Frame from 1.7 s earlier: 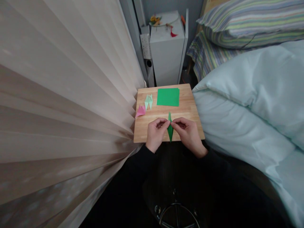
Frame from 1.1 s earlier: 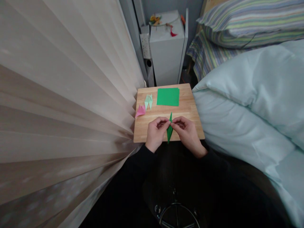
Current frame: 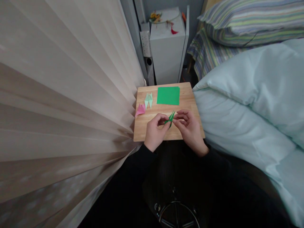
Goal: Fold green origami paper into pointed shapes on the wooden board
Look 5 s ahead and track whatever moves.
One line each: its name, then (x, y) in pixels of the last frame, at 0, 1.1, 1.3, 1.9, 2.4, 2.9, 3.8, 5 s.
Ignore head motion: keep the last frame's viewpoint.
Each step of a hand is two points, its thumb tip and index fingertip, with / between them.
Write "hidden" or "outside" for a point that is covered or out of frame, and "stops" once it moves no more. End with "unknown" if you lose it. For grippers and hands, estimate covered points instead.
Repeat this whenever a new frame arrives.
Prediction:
folded green origami piece: (170, 120) (171, 127) (171, 128) (170, 128) (170, 124) (168, 122) (169, 124) (169, 130)
left hand: (171, 122)/(169, 121) (172, 127)/(171, 129) (172, 127)/(170, 130) (171, 128)/(172, 124) (171, 125)/(172, 127) (172, 121)/(168, 121) (173, 122)/(171, 121) (173, 123)/(170, 127)
right hand: (173, 120)/(178, 113) (173, 126)/(176, 130) (173, 127)/(176, 130) (174, 127)/(176, 128) (172, 124)/(176, 118) (167, 126)/(169, 124) (168, 125)/(171, 123) (170, 124)/(173, 122)

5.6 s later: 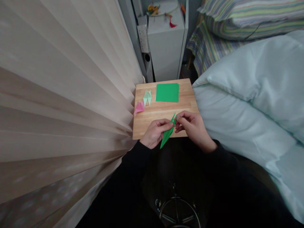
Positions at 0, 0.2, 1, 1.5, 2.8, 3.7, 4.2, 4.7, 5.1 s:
folded green origami piece: (168, 132) (167, 130) (173, 123) (171, 127) (171, 127) (172, 129) (174, 131) (171, 121) (172, 124)
left hand: (176, 124)/(173, 127) (175, 121)/(173, 125) (174, 125)/(174, 127) (171, 127)/(171, 129) (177, 125)/(172, 129) (178, 125)/(176, 127) (177, 125)/(173, 126) (169, 120)/(164, 116) (168, 124)/(166, 124)
right hand: (173, 118)/(176, 122) (170, 121)/(174, 121) (183, 109)/(184, 108) (173, 126)/(175, 127) (173, 119)/(176, 121) (177, 112)/(178, 121) (170, 120)/(173, 123) (170, 121)/(173, 122) (173, 123)/(175, 125)

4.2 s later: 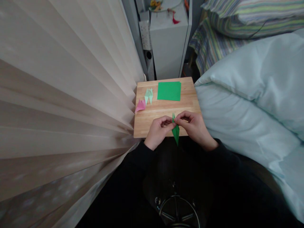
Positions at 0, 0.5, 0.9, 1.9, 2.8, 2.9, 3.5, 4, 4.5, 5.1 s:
folded green origami piece: (176, 129) (173, 120) (175, 123) (175, 120) (175, 120) (175, 120) (174, 121) (169, 122) (173, 122) (170, 124)
left hand: (179, 124)/(176, 124) (172, 118)/(166, 115) (170, 122)/(168, 123) (172, 118)/(164, 113) (169, 115)/(166, 115) (168, 114)/(165, 114) (167, 114)/(163, 115) (165, 111)/(163, 115) (177, 120)/(168, 118) (173, 119)/(170, 117)
right hand: (173, 119)/(176, 122) (173, 120)/(175, 120) (175, 122)/(177, 123) (178, 119)/(184, 122) (177, 120)/(180, 126) (177, 120)/(180, 126) (176, 121)/(179, 128) (171, 122)/(172, 124) (172, 118)/(174, 120) (171, 121)/(173, 124)

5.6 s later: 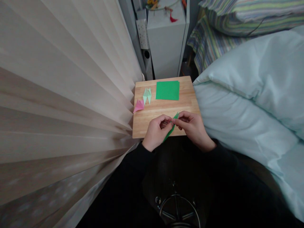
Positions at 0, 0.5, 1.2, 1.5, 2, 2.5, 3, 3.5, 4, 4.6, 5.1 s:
left hand: (176, 124)/(174, 124) (181, 129)/(173, 127) (179, 128)/(173, 127) (176, 128)/(172, 125) (169, 117)/(166, 119) (169, 117)/(166, 118) (168, 117)/(166, 119) (170, 118)/(167, 119) (171, 119)/(168, 120) (171, 119)/(167, 120) (168, 116)/(165, 118)
right hand: (170, 120)/(176, 123) (174, 116)/(179, 120) (172, 119)/(178, 123) (184, 107)/(187, 111) (165, 124)/(168, 126) (165, 123)/(168, 126) (165, 123)/(167, 127) (167, 121)/(169, 123) (167, 121)/(169, 124) (167, 122)/(170, 123) (163, 127)/(166, 128)

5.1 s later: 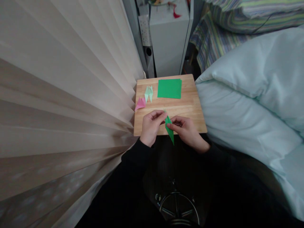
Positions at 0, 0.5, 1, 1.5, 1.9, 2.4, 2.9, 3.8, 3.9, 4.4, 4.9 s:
folded green origami piece: (169, 127) (170, 123) (172, 122) (172, 124) (173, 125) (174, 124) (173, 125) (168, 123) (172, 118) (175, 114) (175, 115)
left hand: (170, 114)/(167, 116) (174, 117)/(170, 116) (173, 117)/(171, 118) (170, 122)/(171, 116) (174, 125)/(170, 119) (177, 131)/(174, 122) (174, 129)/(175, 121) (170, 120)/(173, 119) (171, 122)/(174, 118) (174, 118)/(172, 117) (176, 121)/(172, 115)
right hand: (165, 125)/(168, 126) (167, 122)/(171, 125) (172, 118)/(174, 122) (173, 119)/(173, 116) (173, 122)/(175, 120) (175, 123)/(178, 120) (174, 126)/(176, 121) (173, 124)/(168, 124) (175, 120)/(172, 122) (172, 120)/(181, 113) (174, 119)/(180, 117)

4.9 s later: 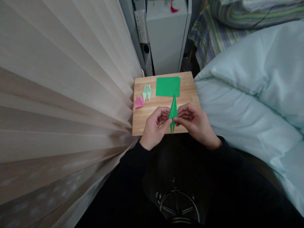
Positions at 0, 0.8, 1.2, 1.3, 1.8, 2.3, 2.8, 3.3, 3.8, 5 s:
left hand: (174, 120)/(171, 114) (174, 117)/(172, 119) (175, 119)/(171, 117) (174, 120)/(171, 116) (177, 120)/(172, 116) (171, 119)/(171, 120) (172, 119)/(171, 123) (173, 120)/(172, 118) (177, 123)/(168, 117) (178, 124)/(169, 121)
right hand: (172, 119)/(179, 116) (173, 118)/(175, 117) (175, 118)/(175, 118) (175, 117)/(175, 119) (173, 118)/(176, 116) (174, 119)/(175, 120) (173, 121)/(176, 122) (177, 119)/(175, 122) (172, 121)/(180, 115) (173, 122)/(173, 125)

